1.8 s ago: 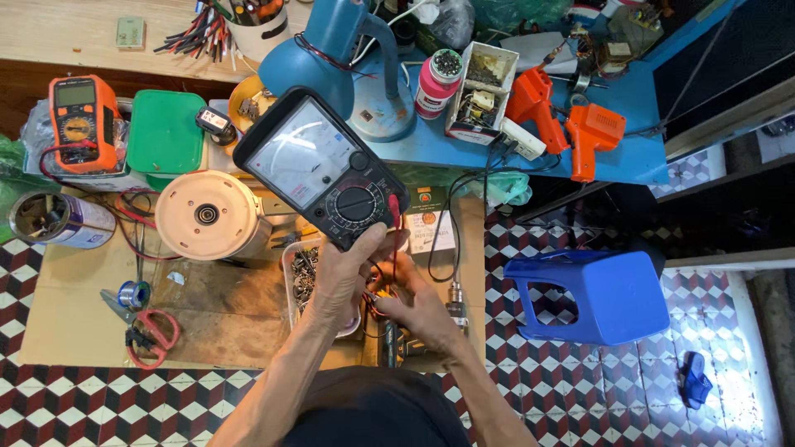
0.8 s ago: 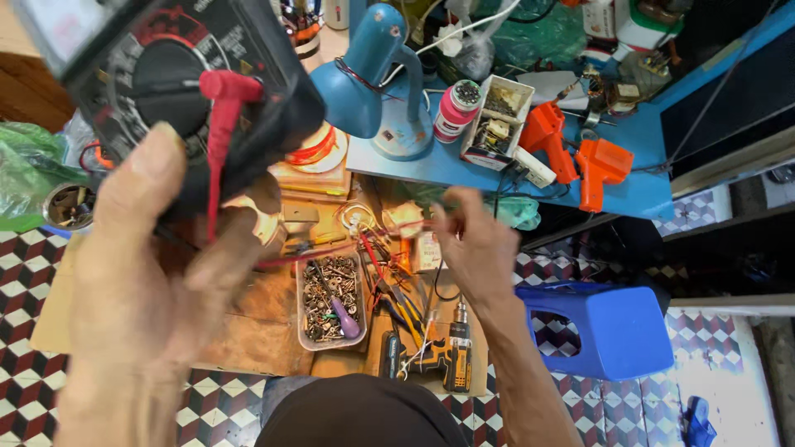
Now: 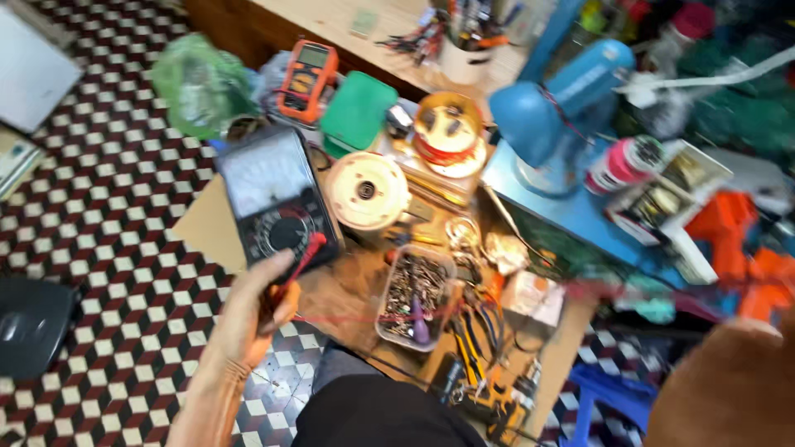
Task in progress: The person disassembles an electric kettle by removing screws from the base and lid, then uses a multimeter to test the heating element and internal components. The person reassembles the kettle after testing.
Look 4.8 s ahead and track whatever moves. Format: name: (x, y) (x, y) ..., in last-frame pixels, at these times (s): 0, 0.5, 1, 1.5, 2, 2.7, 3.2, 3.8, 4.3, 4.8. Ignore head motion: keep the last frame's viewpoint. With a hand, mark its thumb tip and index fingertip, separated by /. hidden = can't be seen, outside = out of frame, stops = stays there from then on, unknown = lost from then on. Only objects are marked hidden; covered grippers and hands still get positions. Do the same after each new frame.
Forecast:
black analog multimeter: (278, 201) (217, 257) (303, 108) (326, 51) (250, 64) (282, 64) (276, 83) (355, 112) (347, 123) (347, 123)
red test probe with lead: (447, 302) (399, 324) (376, 294) (351, 264) (351, 264) (351, 264) (351, 264) (351, 264) (355, 279) (354, 266)
left hand: (280, 257)/(281, 292) (230, 289)/(248, 313) (291, 144)/(292, 146) (313, 73)/(313, 89) (232, 95)/(237, 109) (262, 89)/(264, 103) (261, 111)/(263, 122) (344, 128)/(345, 140) (313, 262)/(317, 256) (319, 321)/(337, 313)
right hand: outside/(757, 295) (420, 286)/(411, 296) (421, 302)/(418, 308) (387, 281)/(395, 282) (321, 124)/(339, 120) (334, 128)/(335, 130) (335, 130)/(340, 124) (453, 230)/(470, 227) (350, 305)/(346, 309) (366, 310)/(354, 304)

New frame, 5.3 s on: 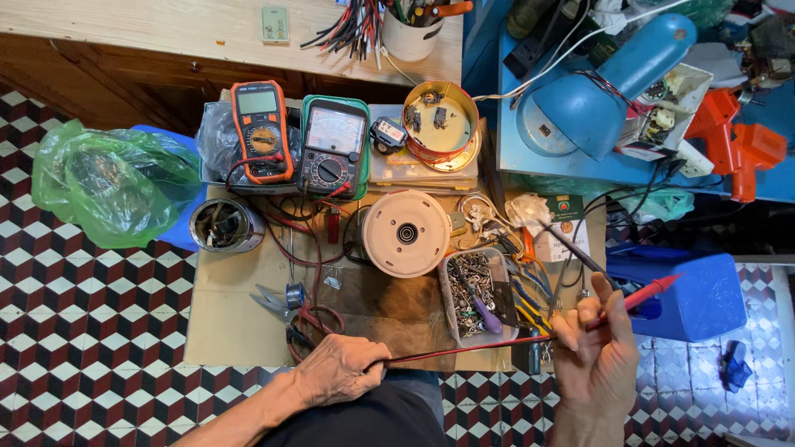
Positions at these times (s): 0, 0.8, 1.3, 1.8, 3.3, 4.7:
red test probe with lead: (640, 297) (474, 321) (356, 244) (394, 231) (373, 232) (381, 237)
black test probe with lead: (571, 248) (495, 276) (542, 273) (483, 279) (439, 237) (437, 238)
left hand: (375, 367)/(380, 361) (453, 343)/(452, 308) (339, 274)/(351, 252) (381, 245)/(371, 215) (372, 227)/(376, 229) (385, 236)/(382, 232)
right hand: (624, 298)/(599, 282) (502, 271)/(474, 272) (549, 266)/(545, 234) (473, 267)/(458, 259) (421, 234)/(423, 231) (421, 232)/(422, 229)

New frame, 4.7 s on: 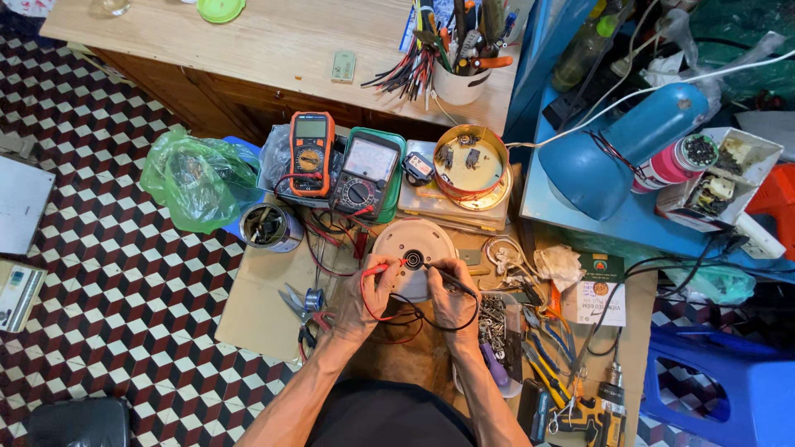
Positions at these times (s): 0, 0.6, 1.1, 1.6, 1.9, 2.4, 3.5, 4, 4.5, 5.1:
red test probe with lead: (383, 267) (388, 267) (386, 268) (385, 268) (385, 268) (385, 268) (368, 289) (360, 309) (367, 306) (366, 301)
black test probe with lead: (448, 278) (448, 279) (446, 277) (446, 279) (445, 280) (447, 279) (487, 249) (483, 249) (481, 243) (475, 243)
beige electric kettle: (414, 258) (414, 258) (414, 258) (414, 258) (414, 258) (414, 258) (406, 274) stops
left hand: (393, 266)/(392, 262) (398, 269)/(395, 263) (397, 269)/(394, 262) (399, 271)/(395, 263) (398, 270)/(395, 262) (397, 268)/(393, 261) (381, 290)/(375, 281) (372, 308)/(366, 299) (377, 305)/(374, 300) (376, 300)/(373, 295)
right hand: (433, 270)/(436, 267) (431, 271)/(433, 265) (431, 270)/(435, 266) (431, 272)/(434, 268) (429, 271)/(434, 268) (430, 269)/(433, 266) (464, 242)/(455, 246) (458, 247)/(446, 245) stops

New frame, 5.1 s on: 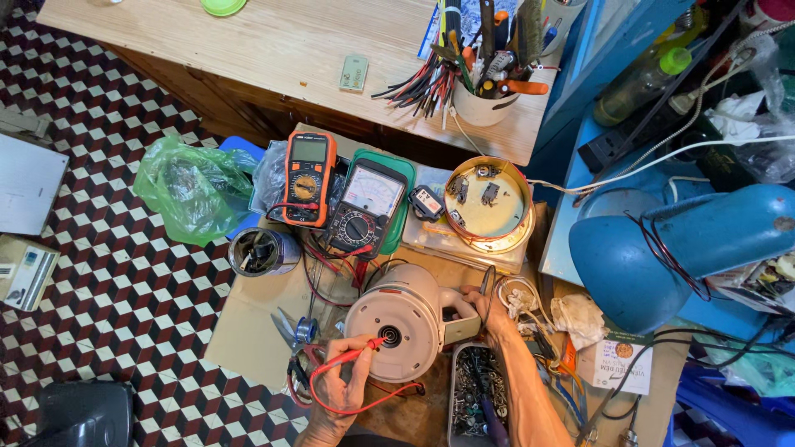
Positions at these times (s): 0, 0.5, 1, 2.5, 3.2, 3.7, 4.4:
red test probe with lead: (355, 353) (361, 351) (360, 344) (364, 332) stops
black test probe with lead: (486, 283) (487, 281) (541, 335) (442, 355) stops
left hand: (365, 352)/(363, 345) (371, 352)/(367, 343) (367, 346)/(370, 335) (379, 335)/(380, 322) stops
right hand: (459, 290)/(455, 280) (459, 290)/(449, 275) (529, 309)/(522, 323) (419, 344)/(422, 334) stops

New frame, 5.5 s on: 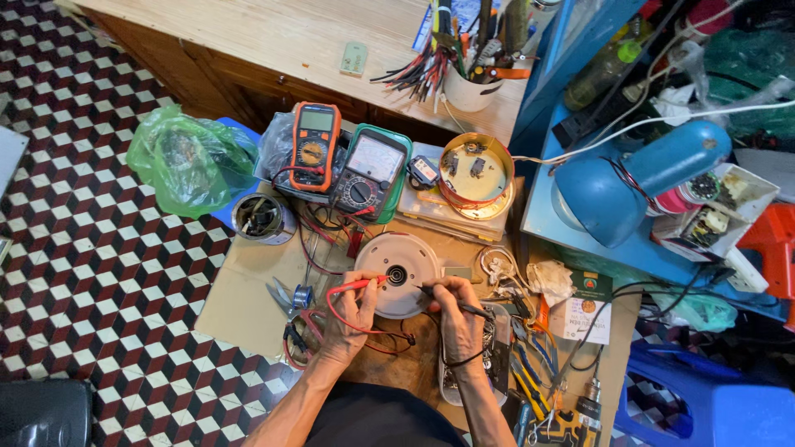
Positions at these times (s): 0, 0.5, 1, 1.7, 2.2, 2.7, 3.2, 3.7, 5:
red test probe with lead: (360, 284) (326, 306) (305, 337) (344, 298) (309, 282) stops
black test probe with lead: (457, 303) (462, 285) (440, 302) (446, 338) (421, 358) hidden hidden hidden hidden
beige electric kettle: (397, 273) (384, 289) (372, 306) (375, 328) (357, 336) (401, 322) (396, 354) stops
left hand: (374, 284)/(374, 277) (346, 307)/(346, 299) (305, 317)/(313, 315) (353, 307)/(346, 303) (370, 259)/(373, 273) (401, 293)/(390, 266) (398, 343)/(404, 307) (391, 328)/(398, 292) (390, 328)/(396, 292)
right hand: (443, 288)/(436, 285) (457, 275)/(452, 290) (423, 312)/(441, 280) (422, 350)/(452, 314) (395, 369)/(418, 344) (388, 391)/(397, 365) (463, 434)/(484, 410) (389, 411)/(388, 392) (391, 418)/(393, 391)

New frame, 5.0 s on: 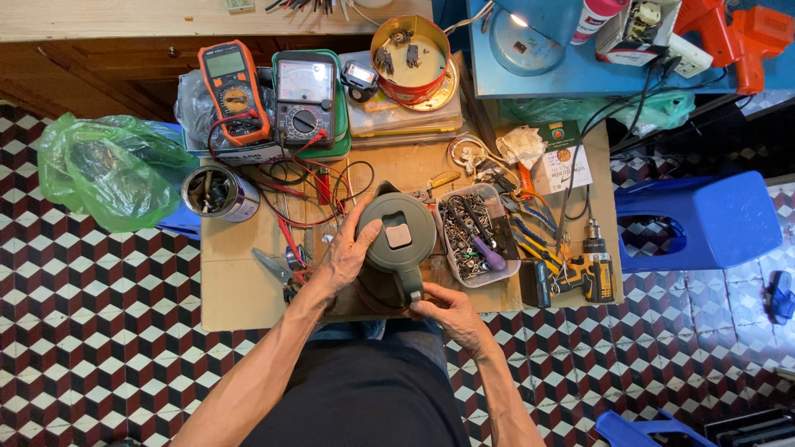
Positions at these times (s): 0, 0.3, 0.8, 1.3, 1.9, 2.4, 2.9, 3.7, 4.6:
beige electric kettle: (395, 242) (395, 243) (396, 240) (395, 220) (375, 209) (373, 208) (381, 220) (385, 245) (377, 246)
left hand: (379, 220)/(373, 192) (381, 218)/(374, 189) (382, 214)/(374, 187) (340, 203)/(346, 202) (377, 215)/(380, 221) (374, 209)/(373, 237) (353, 216)/(364, 200) (379, 241)/(336, 222) (352, 232)/(328, 223)
right hand: (415, 306)/(408, 287) (415, 300)/(408, 287) (409, 314)/(403, 290) (437, 214)/(441, 218) (385, 235)/(394, 227) (369, 252)/(387, 239) (397, 213)/(405, 207) (429, 167)/(419, 172) (566, 253)/(560, 283)

